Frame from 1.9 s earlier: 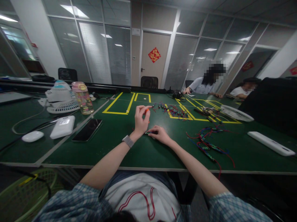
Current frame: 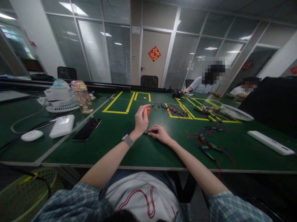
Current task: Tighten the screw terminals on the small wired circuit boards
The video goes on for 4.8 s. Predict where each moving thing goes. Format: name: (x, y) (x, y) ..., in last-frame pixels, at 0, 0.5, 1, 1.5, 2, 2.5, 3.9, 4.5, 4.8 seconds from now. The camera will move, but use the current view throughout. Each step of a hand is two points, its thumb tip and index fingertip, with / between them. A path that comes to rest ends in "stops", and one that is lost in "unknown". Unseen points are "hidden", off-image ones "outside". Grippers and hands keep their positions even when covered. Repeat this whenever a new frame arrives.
left hand: (146, 109)/(151, 106) (147, 109)/(151, 106) (147, 108)/(151, 105) (147, 109)/(151, 105) (148, 110)/(152, 105) (153, 112)/(154, 107) (151, 110)/(153, 107) (151, 110)/(152, 109) (148, 109)/(153, 106)

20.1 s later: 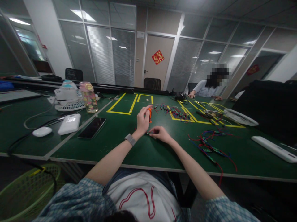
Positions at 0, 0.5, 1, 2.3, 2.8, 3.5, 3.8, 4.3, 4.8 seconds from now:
left hand: (149, 110)/(153, 106) (150, 110)/(153, 107) (151, 111)/(153, 108) (152, 111)/(155, 108) (153, 112)/(155, 106) (154, 112)/(156, 109) (154, 112)/(155, 108) (152, 111)/(155, 108) (152, 110)/(155, 109)

